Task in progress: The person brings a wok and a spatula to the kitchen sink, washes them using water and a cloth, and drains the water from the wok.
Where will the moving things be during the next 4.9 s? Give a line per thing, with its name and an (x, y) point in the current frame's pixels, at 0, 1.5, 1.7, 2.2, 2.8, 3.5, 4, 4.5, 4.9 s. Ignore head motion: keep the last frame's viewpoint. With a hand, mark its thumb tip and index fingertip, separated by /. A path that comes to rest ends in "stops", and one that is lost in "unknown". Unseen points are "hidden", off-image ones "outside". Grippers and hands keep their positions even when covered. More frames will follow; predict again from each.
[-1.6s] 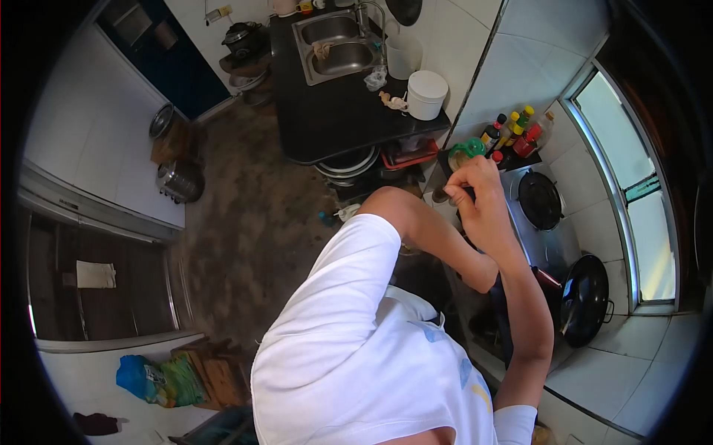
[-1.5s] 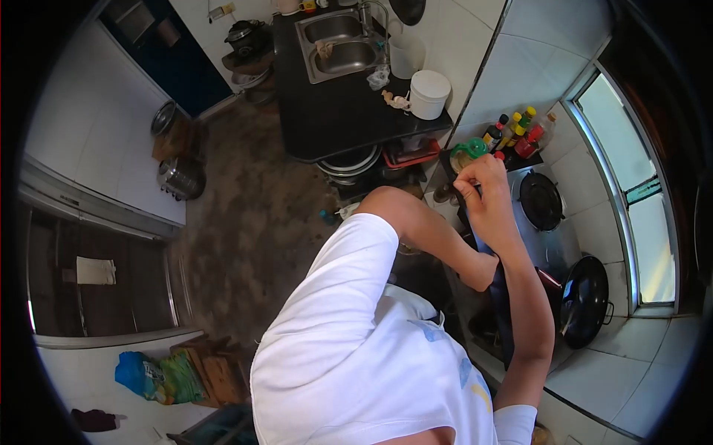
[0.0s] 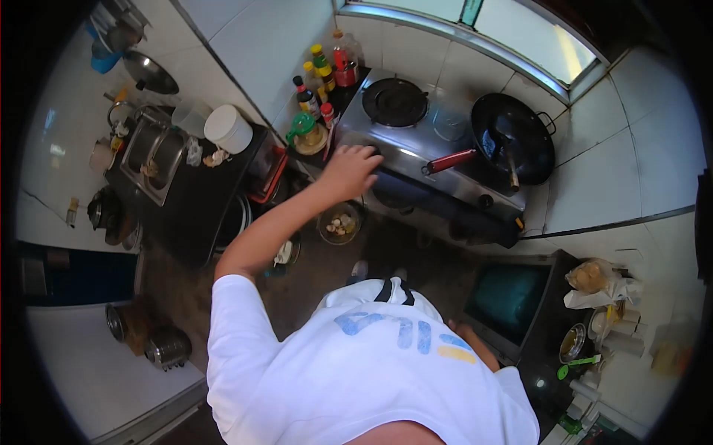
black wok with red handle: (513, 139) (355, 199) (242, 256) (160, 323) (97, 268) (93, 183) (120, 146) (130, 145) (132, 145)
metal spatula with wooden handle: (509, 159) (357, 216) (242, 274) (158, 337) (95, 275) (80, 195) (100, 155) (104, 165) (109, 150)
left hand: (373, 178)/(380, 157) (283, 293)/(278, 284) (233, 349)/(228, 343) (195, 383)/(192, 382) (118, 322)/(117, 320) (92, 224)/(92, 223) (105, 180)/(106, 177) (113, 171)/(114, 168) (114, 171)/(115, 168)
right hand: (445, 320)/(453, 323) (457, 325)/(462, 315) (440, 302)/(442, 295) (276, 307)/(280, 302) (138, 249)/(132, 245) (134, 205)/(133, 198) (147, 135)/(147, 120) (147, 145)/(146, 127) (148, 148)/(146, 129)

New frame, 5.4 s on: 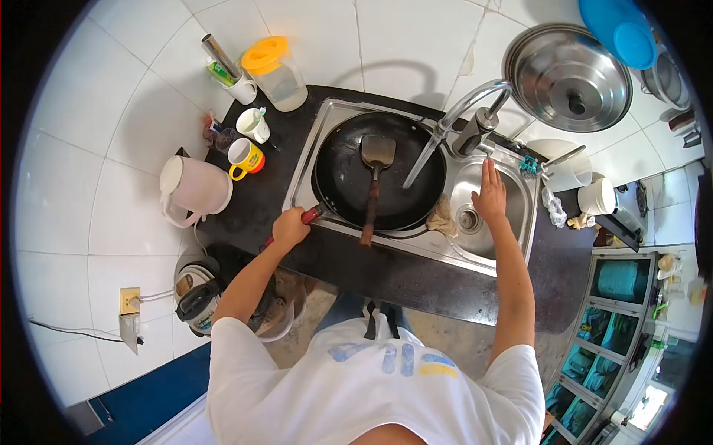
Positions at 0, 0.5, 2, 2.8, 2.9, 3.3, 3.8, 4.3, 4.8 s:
metal spatula with wooden handle: (374, 184) (374, 185) (373, 184) (363, 175) (347, 172) (298, 190) (308, 188) (312, 189) (315, 193)
beige dishcloth: (441, 217) (440, 216) (471, 192) (469, 173) (445, 178) (400, 182) stops
left hand: (306, 226)/(303, 218) (307, 225)/(302, 217) (357, 236)/(342, 230) (358, 219)/(355, 217) (332, 226)/(326, 217) (285, 244)/(276, 233) (289, 242)/(280, 232) (294, 243)/(283, 235) (294, 244)/(285, 234)
right hand: (477, 192)/(488, 161) (442, 220)/(448, 219) (475, 189)/(479, 175) (475, 177)/(475, 156) (451, 186)/(450, 155) (402, 194)/(398, 167) (462, 169)/(469, 167) (485, 175)/(488, 154) (477, 184)/(485, 159)

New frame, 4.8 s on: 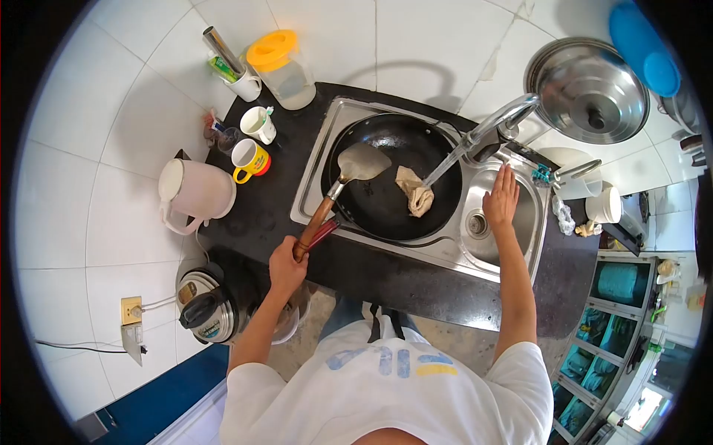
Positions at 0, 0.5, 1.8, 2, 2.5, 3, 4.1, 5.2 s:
beige dishcloth: (416, 191) (395, 186) (367, 198) (380, 197) (412, 195) (410, 144) (396, 130) (393, 137)
right hand: (492, 193)/(502, 168) (402, 205)/(397, 193) (371, 222)/(361, 206) (365, 181)/(360, 164) (407, 227)/(406, 203) (416, 174)/(408, 154) (390, 158)/(389, 135) (393, 170)/(388, 150)

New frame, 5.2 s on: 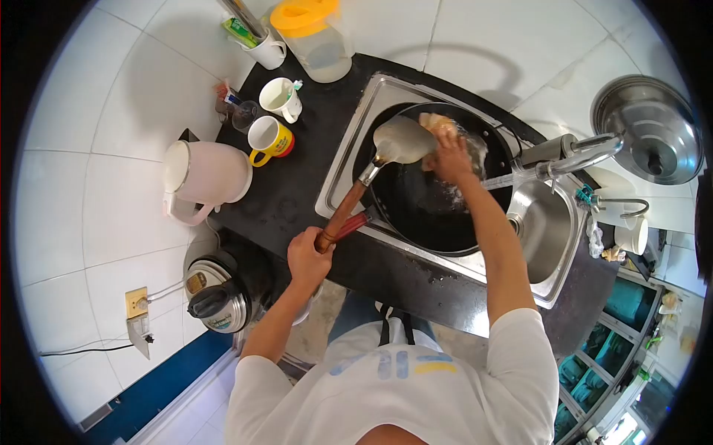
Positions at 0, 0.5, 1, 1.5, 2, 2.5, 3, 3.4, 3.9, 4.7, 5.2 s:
metal spatula with wooden handle: (361, 185) (364, 183) (363, 182) (364, 181) (363, 181) (364, 180) (363, 179) (360, 178) (367, 188) (431, 195) (429, 208)
beige dishcloth: (438, 127) (431, 211) (468, 159) (393, 187) (470, 133) (426, 222) (439, 133) (433, 189) (467, 184) (451, 203) (441, 182)
left hand: (332, 245)/(322, 235) (333, 246)/(321, 236) (332, 246)/(321, 236) (332, 245)/(322, 236) (332, 246)/(322, 236) (332, 246)/(321, 235) (333, 245)/(321, 235) (333, 246)/(320, 235) (332, 243)/(322, 233) (418, 252)/(410, 243) (414, 251)/(409, 242)
right hand: (434, 164)/(431, 141) (437, 240)/(425, 214) (462, 194)/(456, 165) (397, 219)/(383, 192) (467, 160)/(462, 134) (431, 245)/(418, 226) (431, 166)/(431, 134) (433, 220)/(420, 190) (448, 222)/(443, 188) (459, 185)/(450, 166) (440, 163)/(435, 161)

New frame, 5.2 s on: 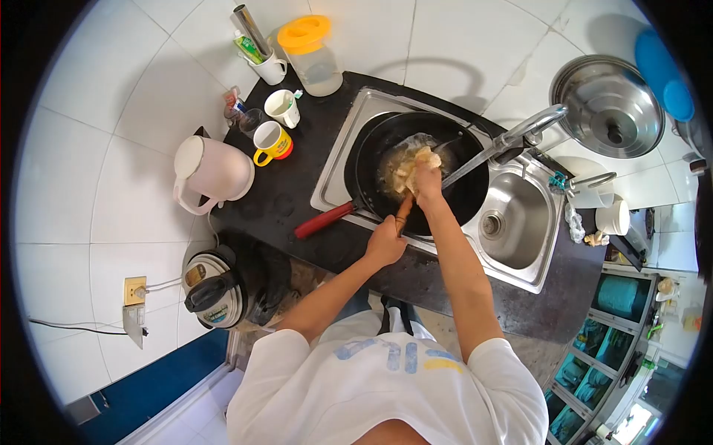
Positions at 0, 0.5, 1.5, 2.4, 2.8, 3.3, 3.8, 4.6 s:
metal spatula with wooden handle: (410, 195) (417, 192) (402, 192) (394, 202) (406, 207) (397, 201) (380, 204) (380, 200)
beige dishcloth: (418, 167) (427, 180) (430, 199) (416, 173) (414, 170) (414, 171) (412, 156) (393, 162)
left hand: (399, 234)/(394, 225) (414, 239)/(411, 234) (398, 234)/(395, 233) (395, 251)/(394, 247) (402, 264)/(396, 256) (393, 258)/(390, 249) (376, 245)/(378, 243) (372, 241)/(373, 237)
right hand: (419, 158)/(414, 158) (430, 167)/(422, 167) (526, 167)/(523, 167) (417, 176)/(426, 160) (416, 178)/(420, 164) (412, 185)/(416, 170) (422, 169)/(411, 150) (399, 175)/(391, 161)

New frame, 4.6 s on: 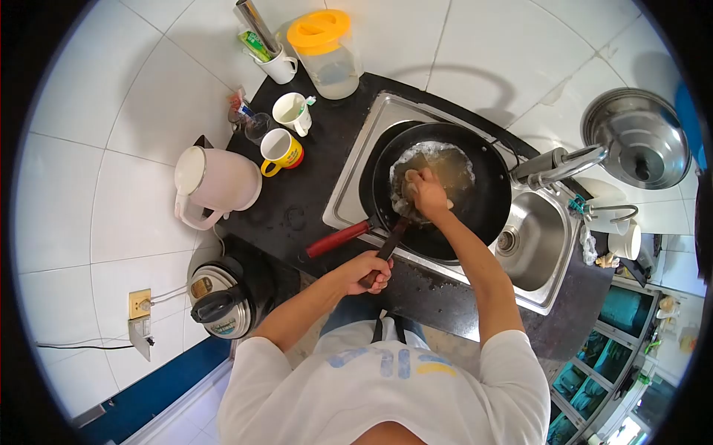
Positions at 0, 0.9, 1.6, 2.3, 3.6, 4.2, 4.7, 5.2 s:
metal spatula with wooden handle: (400, 227) (395, 231) (388, 213) (421, 229) (392, 217) (412, 229) (415, 236) (397, 228)
beige dishcloth: (414, 184) (439, 182) (436, 189) (441, 184) (444, 197) (432, 199) (438, 209) (455, 192)
left hand: (389, 271)/(391, 266) (375, 285)/(377, 275) (373, 267)/(374, 262) (412, 288)/(407, 278) (390, 276)/(386, 266) (400, 289)/(398, 276) (397, 293)/(399, 283) (380, 288)/(381, 276)
right hand: (417, 192)/(410, 176) (433, 212)/(423, 207) (436, 203)/(434, 185) (435, 187)/(437, 175) (441, 190)/(442, 175) (430, 210)/(423, 195) (442, 213)/(429, 206) (445, 197)/(438, 190)

